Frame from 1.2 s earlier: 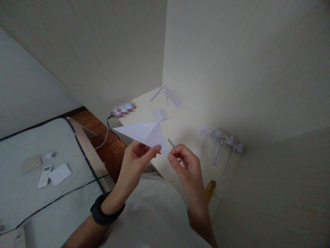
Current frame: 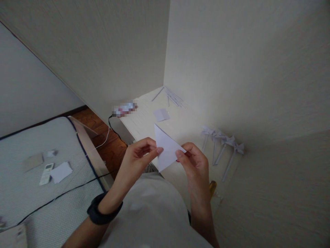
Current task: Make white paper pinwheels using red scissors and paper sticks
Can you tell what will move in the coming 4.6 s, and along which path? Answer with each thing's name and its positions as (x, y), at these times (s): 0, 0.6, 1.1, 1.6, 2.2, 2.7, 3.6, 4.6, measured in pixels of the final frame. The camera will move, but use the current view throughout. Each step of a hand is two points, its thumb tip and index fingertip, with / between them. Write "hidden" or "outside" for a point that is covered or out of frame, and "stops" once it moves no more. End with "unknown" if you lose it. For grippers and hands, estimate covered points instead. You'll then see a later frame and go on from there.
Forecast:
white folded paper triangle: (166, 148) (157, 157) (155, 160) (169, 144) (166, 148) (166, 149) (164, 144) (171, 161)
left hand: (165, 149)/(159, 152) (152, 141)/(147, 140) (146, 135)/(143, 138) (177, 162)/(166, 129) (175, 159)/(166, 131) (175, 162)/(169, 133) (160, 146)/(167, 140) (169, 154)/(170, 155)
right hand: (175, 150)/(179, 157) (165, 157)/(172, 166) (163, 159)/(170, 167) (174, 148)/(178, 157) (170, 154)/(178, 161) (170, 156)/(177, 158) (175, 151)/(176, 159) (168, 153)/(170, 148)

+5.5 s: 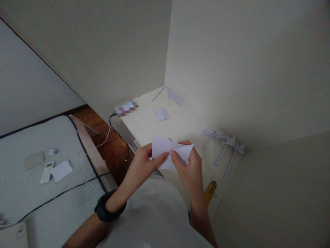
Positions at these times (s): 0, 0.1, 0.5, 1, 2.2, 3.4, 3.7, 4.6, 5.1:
white folded paper triangle: (169, 151) (169, 151) (163, 152) (160, 149) (173, 151) (171, 153) stops
left hand: (169, 154)/(167, 153) (168, 153)/(167, 153) (168, 152)/(166, 148) (166, 148)/(166, 142) (167, 150)/(164, 148) (164, 148)/(158, 147) (165, 149)/(158, 145) (163, 147)/(160, 145) (159, 145)/(157, 144)
right hand: (172, 150)/(176, 147) (173, 150)/(175, 147) (174, 154)/(165, 144) (177, 157)/(161, 136) (176, 152)/(176, 152) (170, 156)/(170, 151) (170, 156)/(171, 152) (169, 155)/(172, 152) (173, 153)/(173, 152)

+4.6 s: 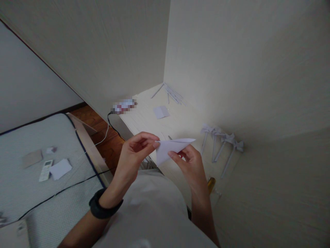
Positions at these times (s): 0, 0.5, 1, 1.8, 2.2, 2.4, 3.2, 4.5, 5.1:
white folded paper triangle: (169, 148) (168, 148) (166, 147) (169, 137) (169, 139) (168, 139) (166, 137) (161, 138) (158, 140)
left hand: (161, 142)/(158, 140) (157, 141)/(155, 139) (154, 139)/(152, 137) (169, 148)/(167, 152) (168, 149)/(168, 154) (168, 149)/(166, 156) (166, 148)/(163, 156) (166, 147)/(161, 149) (165, 148)/(159, 144)
right hand: (167, 152)/(170, 148) (171, 149)/(172, 148) (170, 150)/(172, 153) (170, 146)/(171, 155) (167, 147)/(170, 159) (166, 148)/(168, 159) (171, 148)/(174, 157) (166, 148)/(171, 162) (169, 148)/(174, 155)

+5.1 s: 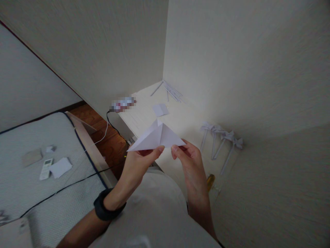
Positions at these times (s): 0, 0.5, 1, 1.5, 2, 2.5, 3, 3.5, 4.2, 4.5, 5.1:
white folded paper triangle: (158, 137) (154, 134) (157, 135) (165, 138) (170, 139) (171, 141) (175, 139) (178, 139) (190, 137) (187, 138) (173, 142)
left hand: (165, 145)/(159, 142) (160, 142)/(155, 141) (164, 143)/(159, 145) (164, 143)/(161, 146) (170, 150)/(166, 153) (169, 153)/(166, 153) (168, 152)/(164, 153) (165, 148)/(162, 150) (158, 145)/(155, 148) (167, 150)/(164, 149) (170, 154)/(168, 156)
right hand: (169, 145)/(174, 152) (193, 140)/(194, 148) (172, 145)/(174, 151) (172, 145)/(174, 149) (170, 147)/(173, 154) (170, 148)/(177, 158) (168, 148)/(174, 154) (173, 147)/(180, 156) (186, 145)/(192, 157) (182, 145)/(188, 157) (168, 150)/(174, 154)

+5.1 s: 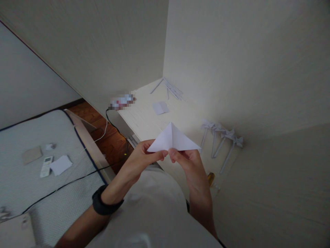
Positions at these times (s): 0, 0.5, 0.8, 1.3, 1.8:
white folded paper triangle: (173, 140) (177, 139) (180, 138) (184, 137) (179, 131)
left hand: (170, 153)/(168, 154) (168, 153)/(166, 151) (165, 151)/(160, 151) (161, 148)/(157, 150) (163, 143)/(162, 140)
right hand: (168, 148)/(174, 153) (171, 148)/(177, 150) (175, 146)/(180, 152) (179, 144)/(184, 153) (175, 136)/(179, 144)

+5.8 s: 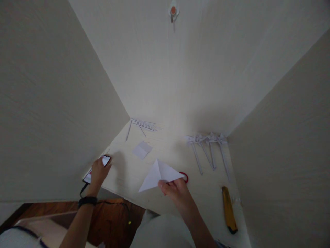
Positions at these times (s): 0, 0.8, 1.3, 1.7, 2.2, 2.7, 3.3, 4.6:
white folded paper triangle: (160, 174) (148, 199) (137, 216) (138, 220) (129, 232) (131, 240) (133, 245) outside
left hand: (117, 158)/(114, 155) (145, 212)/(148, 219) (134, 237)/(142, 242) (143, 228)/(147, 242) (135, 242)/outside outside outside outside
right hand: (158, 182)/(161, 179) (145, 215)/(146, 210) (143, 223)/(146, 223) (139, 235)/(144, 244) (147, 237)/(150, 234) outside outside (170, 237)/(173, 231)

